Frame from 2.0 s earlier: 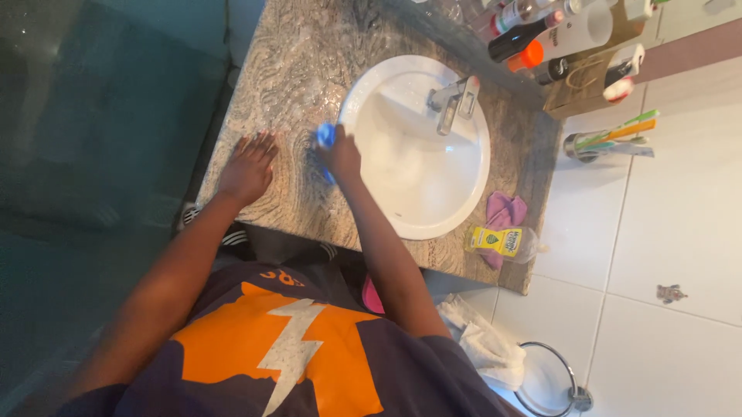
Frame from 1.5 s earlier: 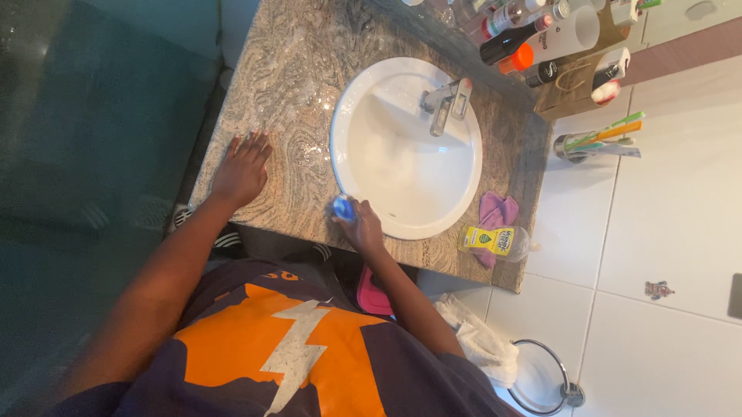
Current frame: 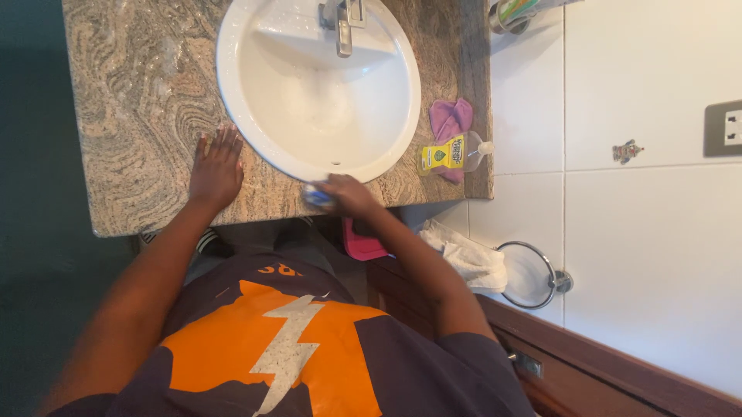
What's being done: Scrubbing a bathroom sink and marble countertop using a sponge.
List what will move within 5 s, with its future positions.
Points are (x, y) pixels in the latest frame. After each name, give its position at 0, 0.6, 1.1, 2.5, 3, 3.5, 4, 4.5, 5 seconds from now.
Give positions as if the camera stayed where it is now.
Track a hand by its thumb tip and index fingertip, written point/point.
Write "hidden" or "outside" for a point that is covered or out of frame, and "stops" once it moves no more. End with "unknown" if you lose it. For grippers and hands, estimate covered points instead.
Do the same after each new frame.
blue and white scrubbing sponge brush: (319, 197) (338, 195) (350, 196) (229, 174) (181, 97) (171, 98) (165, 70) outside outside
left hand: (240, 162)/(239, 136) (239, 161)/(239, 134) (241, 162)/(242, 132) (176, 137)/(163, 107) (171, 139)/(155, 113) (178, 141)/(154, 113) (173, 136)/(154, 113) stops
right hand: (320, 208)/(310, 183) (345, 210)/(327, 185) (356, 208)/(341, 186) (232, 194)/(226, 163) (179, 110)/(187, 79) (170, 114)/(181, 83) (161, 76)/(173, 46) outside outside

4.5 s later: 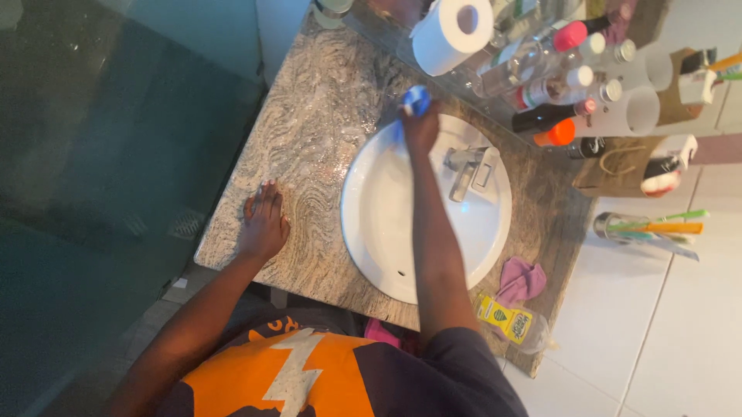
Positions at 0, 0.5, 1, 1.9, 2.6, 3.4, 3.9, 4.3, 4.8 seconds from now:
blue and white scrubbing sponge brush: (413, 108) (409, 80) (358, 100) (413, 77) (323, 114) (393, 76) (313, 85) (305, 167) (311, 246)
right hand: (400, 106)/(428, 102) (418, 70)/(421, 67) (352, 107)/(365, 85) (410, 76)/(421, 65) (322, 129)/(325, 105) (384, 83)/(399, 64) (312, 98)/(313, 71) (301, 182)/(303, 156) (314, 250)/(300, 241)

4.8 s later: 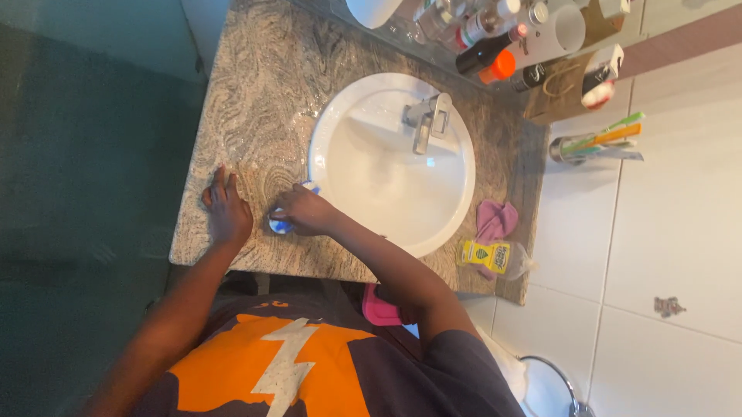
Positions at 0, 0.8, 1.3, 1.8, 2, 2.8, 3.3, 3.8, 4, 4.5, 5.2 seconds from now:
blue and white scrubbing sponge brush: (284, 219) (374, 228) (391, 246) (399, 248) (399, 248) (401, 248) (404, 254) (354, 239) (326, 209) (329, 239) (289, 202)
left hand: (241, 201)/(232, 174) (259, 207)/(244, 179) (295, 227)/(281, 202) (320, 243)/(305, 221) (331, 247)/(314, 227) (325, 235)/(307, 217) (285, 214)/(274, 192) (282, 222)/(280, 199) (283, 222)/(280, 198) (278, 222)/(272, 191) (231, 193)/(240, 176)
right hand: (287, 222)/(272, 216) (365, 222)/(386, 213) (405, 233)/(403, 232) (418, 238)/(407, 240) (419, 237)/(407, 240) (421, 238)/(407, 237) (408, 248)/(413, 241) (342, 248)/(363, 237) (314, 220)/(338, 207) (323, 250)/(338, 238) (278, 218)/(300, 193)

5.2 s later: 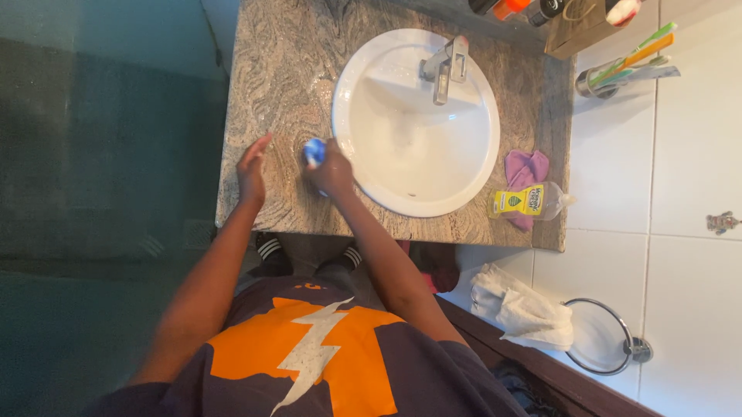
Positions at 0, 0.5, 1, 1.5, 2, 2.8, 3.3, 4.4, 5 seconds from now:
blue and white scrubbing sponge brush: (314, 155) (311, 147) (314, 157) (285, 192) (266, 188) (310, 161) (305, 152) (295, 143) (295, 126)
left hand: (259, 152)/(265, 135) (238, 147)/(242, 136) (237, 127)/(248, 124) (251, 123)/(261, 124) (250, 129)/(262, 130) (283, 186)/(267, 159) (287, 185)/(271, 157) (280, 179)/(258, 152) (277, 180)/(260, 158)
right hand: (305, 171)/(324, 146) (302, 149)/(324, 130) (305, 167)/(324, 151) (285, 201)/(296, 183) (266, 203)/(276, 182) (305, 170)/(321, 144) (307, 166)/(315, 138) (304, 159)/(294, 122) (297, 139)/(296, 112)

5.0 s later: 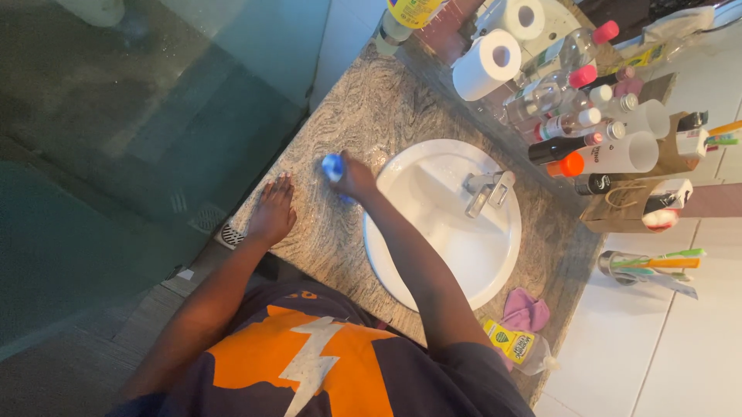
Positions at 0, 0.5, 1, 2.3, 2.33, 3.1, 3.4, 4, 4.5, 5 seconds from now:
blue and white scrubbing sponge brush: (334, 170) (334, 155) (363, 150) (313, 155) (315, 151) (362, 144) (325, 151) (369, 130) (371, 130) (356, 122)
right hand: (330, 182)/(341, 159) (331, 169)/(342, 141) (359, 161)/(375, 132) (312, 171)/(324, 140) (313, 167)/(325, 138) (352, 154)/(373, 131) (324, 166)/(338, 137) (356, 128)/(376, 119) (360, 128)/(379, 125) (347, 128)/(369, 105)

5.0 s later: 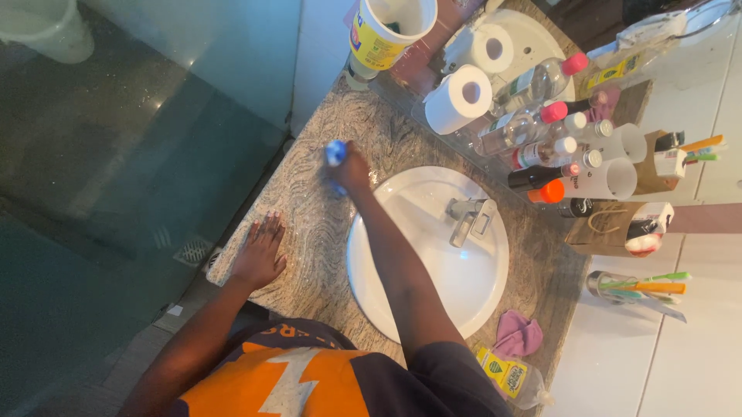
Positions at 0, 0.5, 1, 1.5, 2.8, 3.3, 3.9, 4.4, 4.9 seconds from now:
blue and white scrubbing sponge brush: (336, 159) (354, 146) (296, 184) (405, 139) (437, 170) (370, 151) (403, 199) (422, 188) (434, 186)
right hand: (328, 166)/(349, 140) (341, 155)/(364, 131) (293, 198)/(301, 169) (389, 140)/(409, 132) (443, 144)/(460, 141) (363, 150)/(384, 142) (392, 201)/(416, 194) (412, 186)/(436, 189) (428, 178)/(449, 186)

